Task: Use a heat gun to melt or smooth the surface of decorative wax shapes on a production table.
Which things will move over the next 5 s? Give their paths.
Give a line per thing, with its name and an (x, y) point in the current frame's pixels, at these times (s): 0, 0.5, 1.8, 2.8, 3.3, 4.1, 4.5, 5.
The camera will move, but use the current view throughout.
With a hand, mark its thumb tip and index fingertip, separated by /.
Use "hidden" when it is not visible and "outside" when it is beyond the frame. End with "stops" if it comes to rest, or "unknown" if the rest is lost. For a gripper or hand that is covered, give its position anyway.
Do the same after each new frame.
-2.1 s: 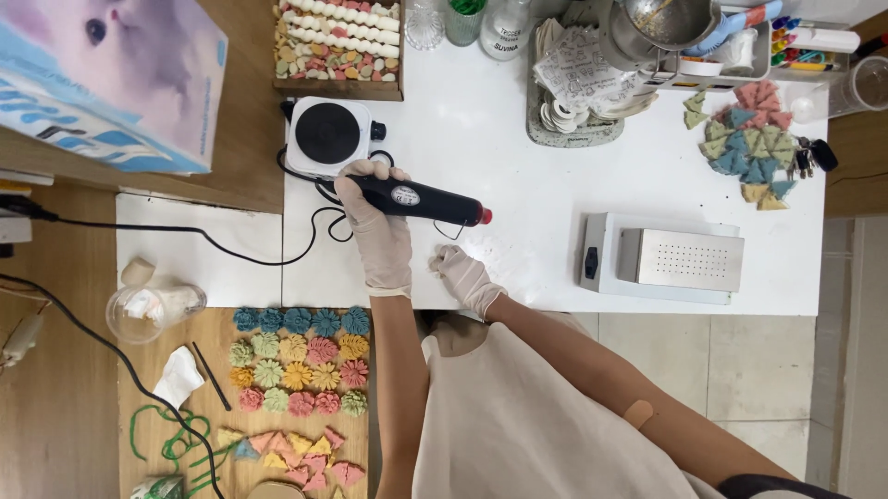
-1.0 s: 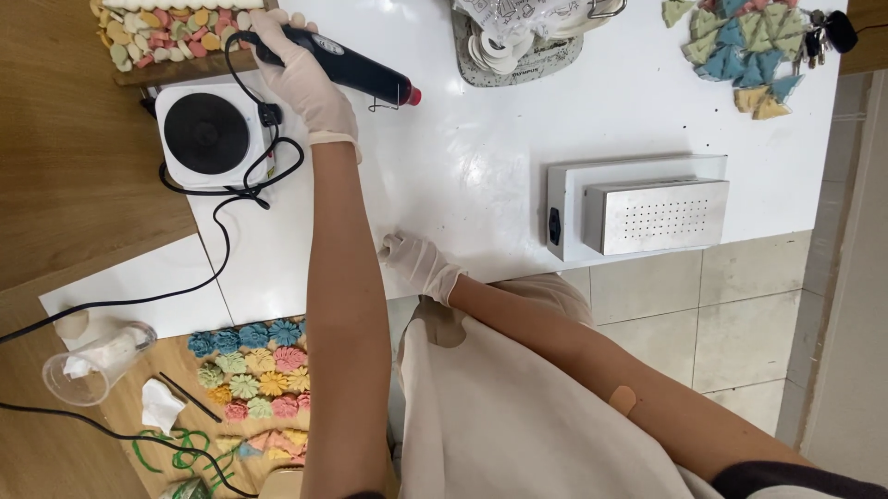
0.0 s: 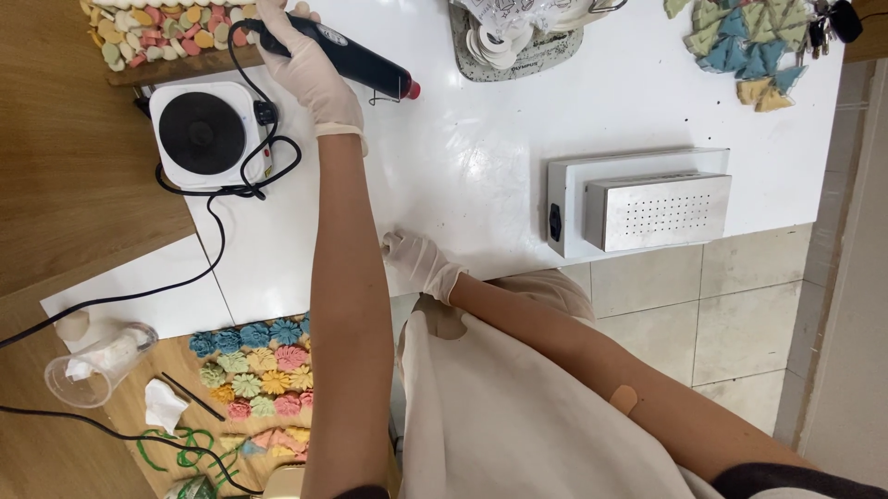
black heat gun with red nozzle: (343, 53) (343, 55) (224, 97) (223, 153) (217, 164) (209, 168) (204, 179) (243, 192)
crumpled stained white tissue: (387, 243) (388, 241) (404, 4) (396, 126) (370, 37) (394, 187) (366, 99) (415, 259)
left hand: (262, 5)/(285, 4) (270, 7)/(294, 5) (98, 109)/(134, 77) (133, 180)/(163, 151) (124, 180)/(154, 156) (115, 187)/(153, 163) (96, 204)/(143, 179) (141, 205)/(177, 187)
right hand: (393, 256)/(390, 251) (392, 254)/(386, 247) (424, 28)/(421, 14) (402, 136)/(380, 128) (360, 39)/(361, 29) (405, 182)/(381, 186) (358, 109)/(356, 101) (427, 269)/(414, 273)

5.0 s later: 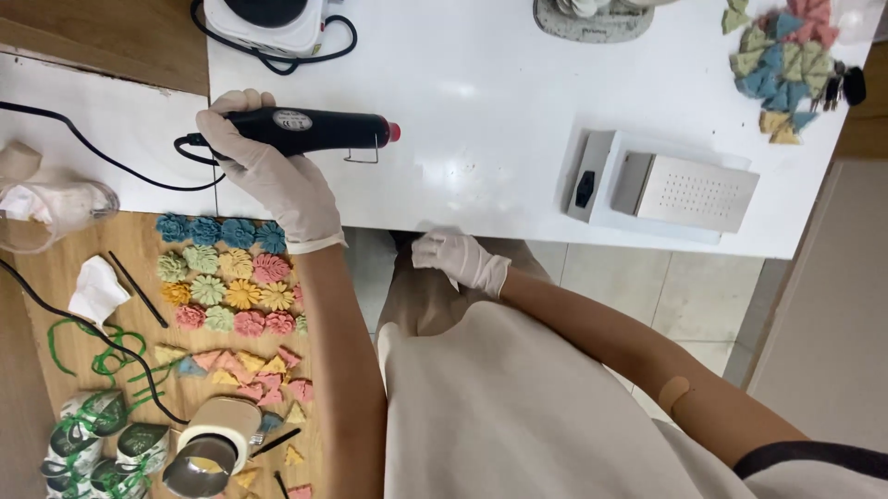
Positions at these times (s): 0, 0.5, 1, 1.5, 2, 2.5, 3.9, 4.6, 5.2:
black heat gun with red nozzle: (304, 130) (323, 165) (403, 171) (424, 159) (442, 134) (472, 115) (468, 92) (481, 106) (485, 143)
crumpled stained white tissue: (420, 249) (430, 217) (542, 226) (597, 261) (641, 264) (645, 273) (644, 284) (645, 286) (644, 292)
left hand: (202, 113)/(240, 107) (232, 143)/(268, 139) (330, 147)/(363, 147) (361, 127)/(388, 135) (376, 96)/(407, 106) (429, 62)/(445, 80) (425, 27)/(444, 51) (445, 45)/(461, 67) (453, 87)/(466, 104)
right hand: (430, 262)/(417, 264) (443, 222)/(416, 214) (547, 232)/(545, 222) (607, 263)/(601, 251) (678, 270)/(650, 256) (669, 273)/(653, 251) (645, 295)/(645, 273) (643, 296)/(645, 275) (641, 303)/(645, 283)

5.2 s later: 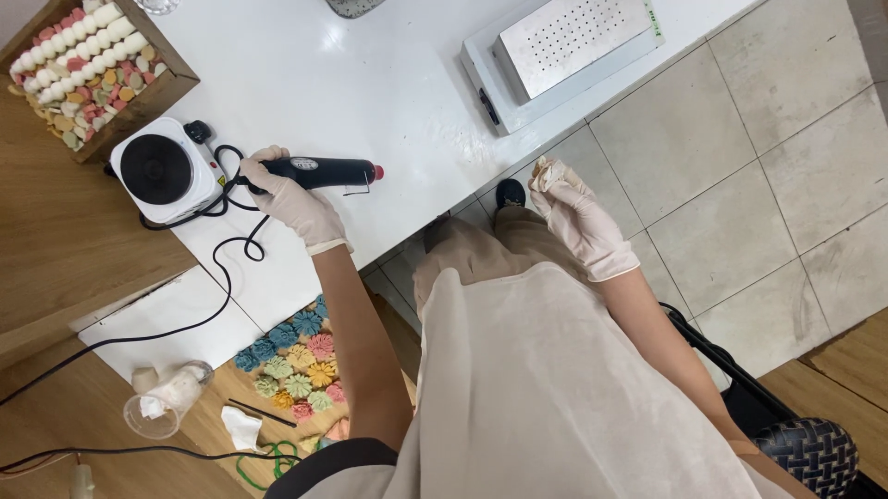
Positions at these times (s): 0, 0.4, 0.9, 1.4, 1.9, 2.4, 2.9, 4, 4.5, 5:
black heat gun with red nozzle: (314, 172) (315, 182) (313, 192) (316, 222) (335, 260) (364, 261) (366, 270) (365, 240) (342, 239) (335, 252)
crumpled stained white tissue: (547, 173) (557, 177) (561, 181) (564, 173) (563, 159) (559, 152) (563, 146) (541, 138) (451, 100) (430, 40)
left hand: (247, 161)/(272, 161) (250, 175)/(276, 172) (240, 191)/(269, 187) (246, 228)/(271, 220) (270, 287)/(297, 267) (306, 293)/(327, 272) (314, 305)/(331, 284) (319, 262)/(335, 247) (300, 251)/(314, 238) (295, 270)/(309, 257)
right hand: (550, 184)/(543, 164) (560, 188)/(554, 167) (564, 188)/(556, 171) (568, 179)/(559, 162) (569, 166)/(559, 151) (568, 159)/(555, 145) (571, 152)/(557, 141) (553, 141)/(534, 126) (459, 107)/(442, 87) (440, 44)/(431, 35)

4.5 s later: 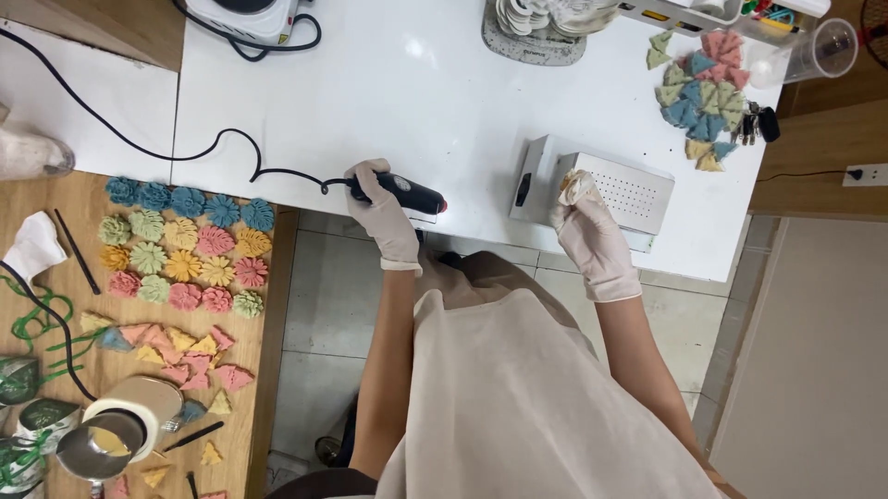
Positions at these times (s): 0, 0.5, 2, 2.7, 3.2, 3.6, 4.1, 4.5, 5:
black heat gun with red nozzle: (402, 191) (395, 196) (339, 143) (374, 118) (389, 105) (374, 102) (283, 221) stops
crumpled stained white tissue: (576, 187) (602, 143) (611, 144) (611, 145) (601, 142) (579, 149) (401, 115) (443, 208) (426, 196)
left hand: (364, 167)/(382, 170) (352, 176)/(370, 179) (285, 119)/(306, 128) (332, 93)/(339, 99) (341, 70)/(350, 78) (331, 83)/(340, 87) (226, 211)/(253, 213) (231, 213)/(256, 212) (238, 209)/(266, 209)
right hand: (579, 196)/(577, 174) (608, 152)/(605, 142) (618, 152)/(612, 132) (615, 152)/(609, 129) (603, 154)/(600, 129) (590, 148)/(573, 132) (409, 119)/(398, 114) (448, 216)/(438, 217) (437, 205)/(431, 211)

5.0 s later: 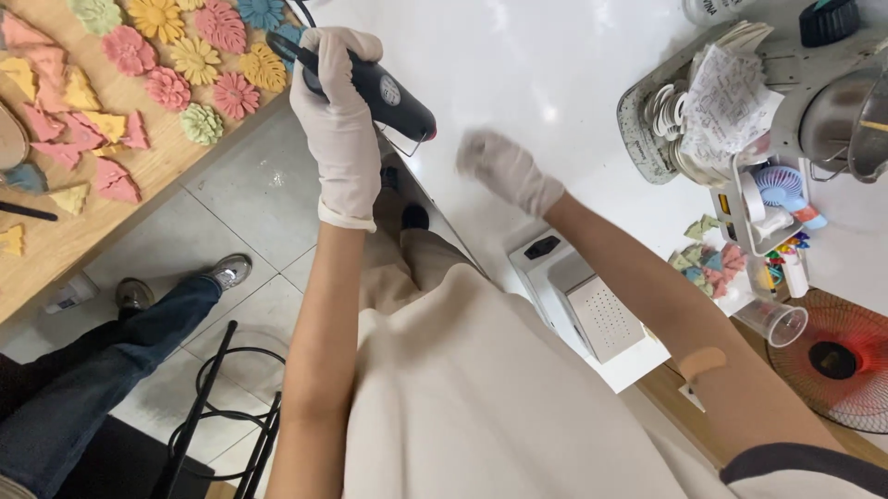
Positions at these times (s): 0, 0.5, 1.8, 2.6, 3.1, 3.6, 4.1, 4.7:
black heat gun with red nozzle: (377, 93) (357, 91) (377, 102) (584, 93) (691, 22) (723, 22) (722, 25) (724, 30)
crumpled stained white tissue: (472, 152) (449, 42) (430, 63) (522, 200) (534, 211) (545, 209) (542, 203) (535, 201)
left hand: (338, 41)/(363, 65) (304, 41)/(337, 72) (325, 58)/(344, 69) (599, 19)/(587, 29) outside outside outside outside
right hand: (473, 168)/(465, 170) (449, 62)/(435, 59) (429, 81)/(421, 76) (517, 204)/(514, 196) (529, 216)/(534, 205) (538, 215)/(545, 202) (533, 210)/(542, 196) (526, 208)/(534, 195)

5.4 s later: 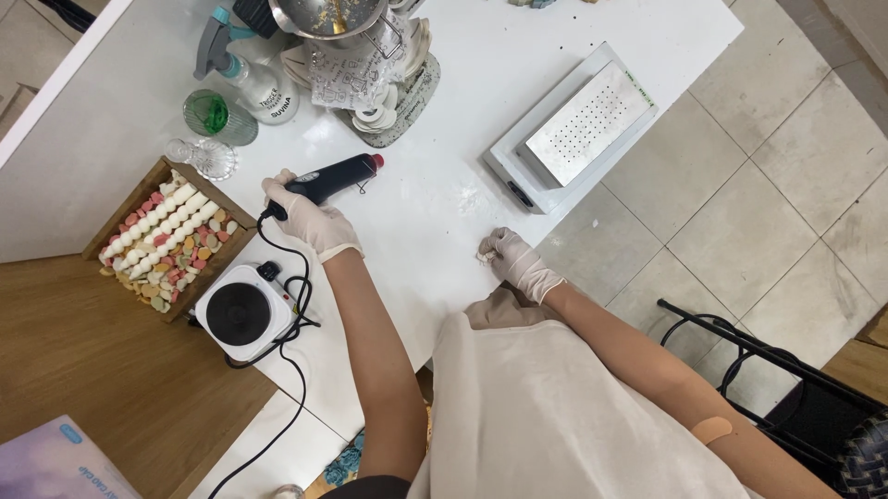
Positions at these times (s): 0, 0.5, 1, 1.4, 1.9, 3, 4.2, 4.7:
black heat gun with red nozzle: (322, 183) (329, 180) (295, 184) (267, 196) (267, 182) (252, 200) (274, 209) (314, 196)
crumpled stained white tissue: (488, 249) (489, 248) (454, 209) (366, 141) (379, 134) (348, 135) (370, 195) (402, 249)
left hand: (265, 181)/(283, 177) (270, 177)/(287, 173) (234, 197)/(256, 191) (209, 221)/(229, 213) (214, 201)/(230, 199) (193, 224)/(215, 214) (216, 232)/(235, 225) (262, 201)/(277, 198)
right hand: (496, 259)/(484, 254) (495, 257)/(483, 254) (458, 200)/(458, 206) (362, 144)/(365, 139) (386, 149)/(371, 126) (338, 131)/(345, 121) (374, 213)/(364, 205) (404, 260)/(392, 252)

